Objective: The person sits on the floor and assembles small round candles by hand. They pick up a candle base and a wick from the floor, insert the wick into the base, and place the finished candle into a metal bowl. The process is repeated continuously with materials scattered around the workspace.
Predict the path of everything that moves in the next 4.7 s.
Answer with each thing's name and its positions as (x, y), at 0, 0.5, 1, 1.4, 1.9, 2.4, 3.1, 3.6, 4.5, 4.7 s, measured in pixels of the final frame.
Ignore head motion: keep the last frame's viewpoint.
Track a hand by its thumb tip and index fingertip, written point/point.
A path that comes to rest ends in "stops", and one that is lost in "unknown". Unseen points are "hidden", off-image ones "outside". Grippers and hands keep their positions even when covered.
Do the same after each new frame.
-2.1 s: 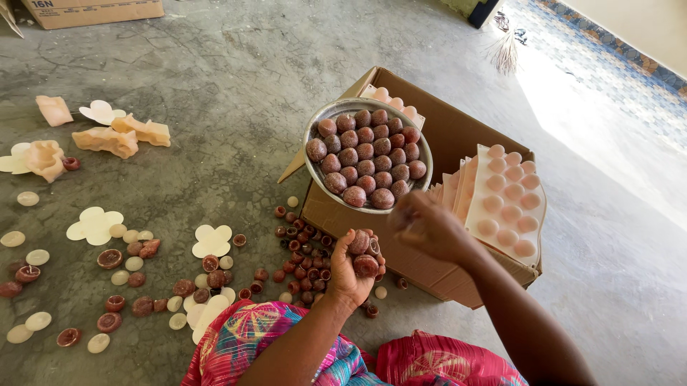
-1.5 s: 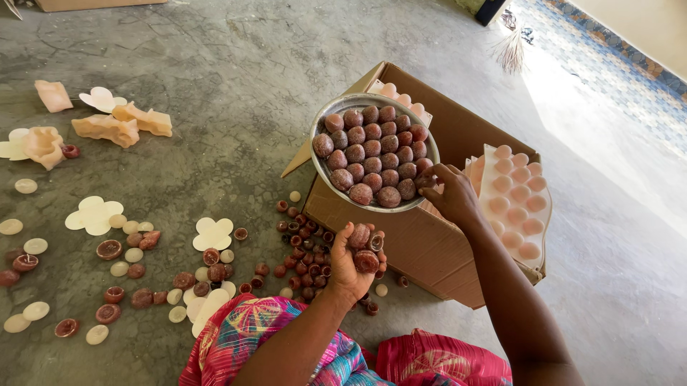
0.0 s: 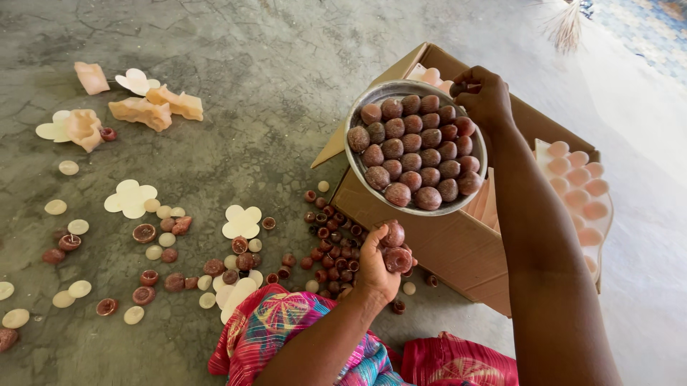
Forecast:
round reddish-brown candle: (393, 234) (386, 228) (384, 228) (383, 232) (413, 147) (437, 79) (424, 94) stops
round reddish-brown candle with wick: (398, 259) (394, 255) (391, 254) (393, 256) (394, 253) (391, 249) (389, 247) (379, 239) hidden hidden
left hand: (383, 225)/(393, 226) (374, 224)/(387, 218) (369, 217)/(387, 221) (360, 219)/(388, 221) (365, 214)/(390, 217) (366, 212)/(388, 215) (363, 210)/(385, 213) (340, 211)/(366, 202) (339, 207)/(361, 203) (341, 205)/(361, 204)
right hand: (457, 97)/(459, 83) (467, 106)/(448, 94) (395, 186)/(390, 184) (376, 247)/(375, 225) (389, 170)/(379, 160) (424, 91)/(434, 75) (454, 104)/(456, 90) (389, 243)/(386, 231) (406, 96)/(400, 83) (407, 88)/(400, 80)

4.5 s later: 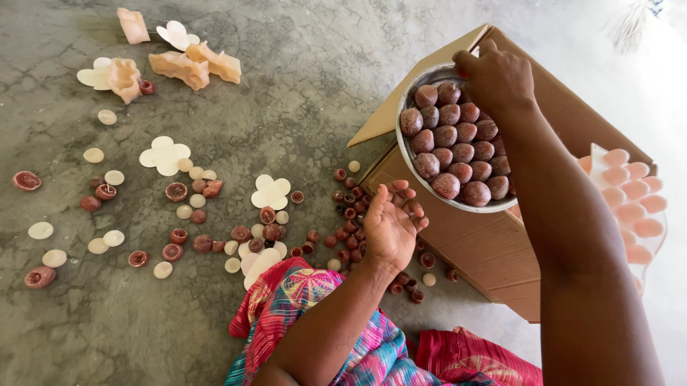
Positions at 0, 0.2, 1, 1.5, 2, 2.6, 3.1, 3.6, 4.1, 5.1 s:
left hand: (381, 187)/(403, 186) (382, 186)/(403, 187) (372, 183)/(391, 182) (383, 198)/(393, 198) (372, 265)/(367, 248) (374, 266)/(372, 241) (391, 293)/(386, 269) (386, 309)/(395, 278) (383, 264)/(390, 239) outside
right hand: (463, 79)/(458, 64) (463, 70)/(457, 61) (474, 102)/(456, 76) (407, 327)/(391, 314) (363, 315)/(353, 295) (400, 281)/(405, 262) (396, 276)/(401, 256) (391, 271)/(394, 266) (381, 280)/(383, 262) (361, 269)/(371, 254)

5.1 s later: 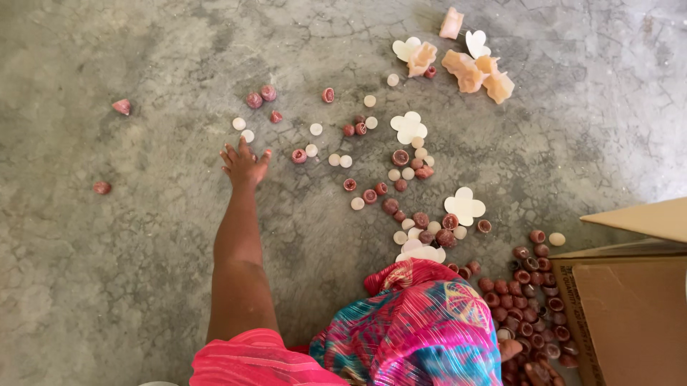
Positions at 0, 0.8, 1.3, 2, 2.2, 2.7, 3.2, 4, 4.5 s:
left hand: (267, 153)/(242, 137) (362, 212)/(352, 193) (561, 297)/(561, 289) (629, 356)/(636, 362) (639, 370)/(640, 368) (648, 379)/(642, 370) (654, 382)/(650, 374) (595, 283)/(637, 312) (606, 283)/(651, 288)
right hand: (519, 344)/(537, 341) (515, 364)/(534, 354) (564, 371)/(575, 359) outside outside outside outside (630, 347)/(620, 325) (648, 343)/(643, 320)

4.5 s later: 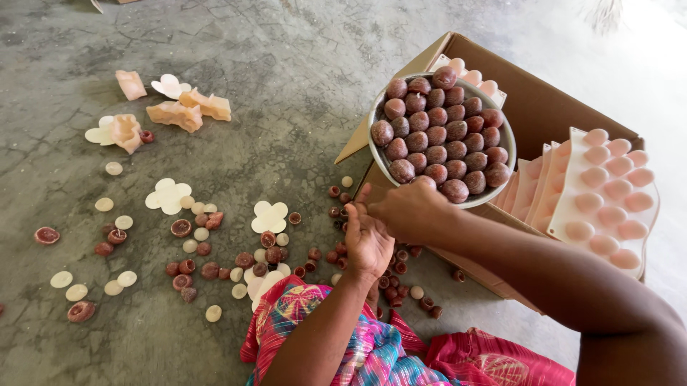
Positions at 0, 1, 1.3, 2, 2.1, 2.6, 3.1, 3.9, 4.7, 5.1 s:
left hand: (347, 207)/(370, 185) (358, 197)/(386, 193) (360, 199)/(387, 197) (354, 195)/(368, 191) (345, 193)/(355, 189) (174, 261)/(163, 257) outside outside (51, 267)/(45, 255) (57, 274)/(44, 266)
right hand: (389, 223)/(379, 210) (392, 111)/(364, 103) (392, 103)/(378, 131) (388, 257)/(391, 249) (383, 265)/(382, 264) (366, 259)/(362, 249) (190, 355)/(175, 350) (200, 361)/(191, 362) (180, 368)/(175, 366) (185, 374)/(169, 375)

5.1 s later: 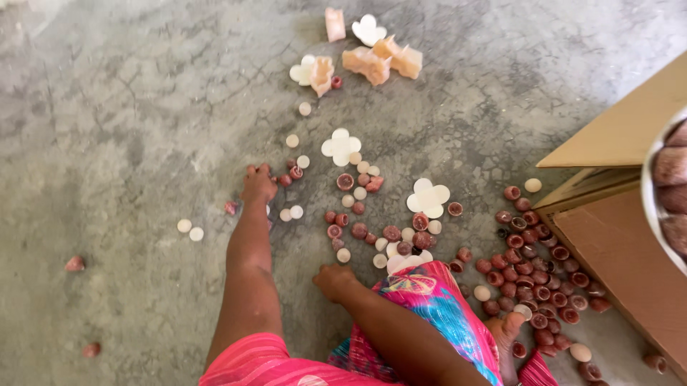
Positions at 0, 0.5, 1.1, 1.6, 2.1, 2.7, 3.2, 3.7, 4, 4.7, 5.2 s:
round reddish-brown candle: (345, 181) (345, 181) hidden hidden hidden outside (685, 195) (673, 184) stops
round reddish-brown candle: hidden hidden hidden hidden hidden (598, 269) (603, 259) (610, 249) (624, 264) outside outside
round reddish-brown candle: hidden hidden hidden hidden hidden (586, 292) (593, 284) (599, 272) (603, 281) stops
left hand: (275, 178)/(269, 170) (310, 183)/(303, 175) (358, 188)/(350, 174) (348, 217)/(337, 206) (490, 292)/(495, 281) (587, 246)/(597, 266) (594, 231)/(590, 257) (591, 226)/(625, 225) (614, 239)/(627, 236) (615, 245)/(628, 240) (614, 239)/(635, 242)
right hand: (332, 292)/(321, 285) (330, 289)/(317, 284) (328, 283)/(321, 276) (347, 290)/(342, 283) (488, 318)/(502, 277) outside (668, 215)/outside (671, 203)/(676, 169) (673, 265)/(672, 221) outside outside

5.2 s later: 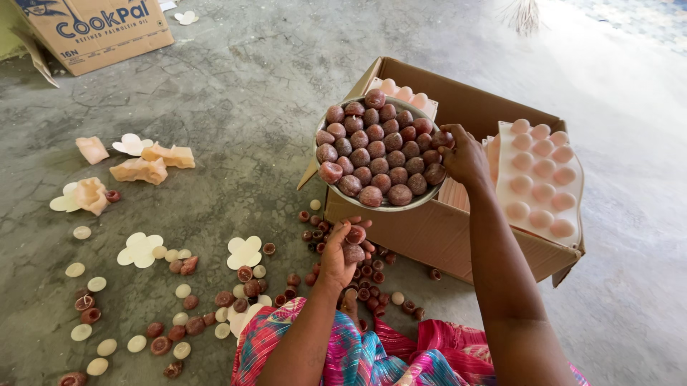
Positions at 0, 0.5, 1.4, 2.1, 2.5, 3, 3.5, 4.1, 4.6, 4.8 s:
round reddish-brown candle: (352, 253) (355, 259) (367, 250) (361, 240) (356, 242) (350, 262) (386, 182) (420, 106) stops
round red candle: (355, 234) (361, 237) (436, 131) (401, 98) (399, 100) stops
left hand: (345, 224)/(358, 219) (351, 225)/(366, 216) (352, 227)/(368, 229) (349, 218)/(361, 220) (328, 217)/(355, 211) (310, 226)/(337, 200) (314, 220)/(344, 205) (322, 215)/(349, 211) stops
right hand: (442, 149)/(445, 128) (443, 152)/(448, 133) (435, 139)/(436, 112) (403, 101)/(402, 102) (408, 104)/(388, 102) (359, 277)/(353, 253) (387, 183)/(378, 165) (418, 107)/(422, 94) (417, 102)/(418, 96) (436, 102)/(450, 113)

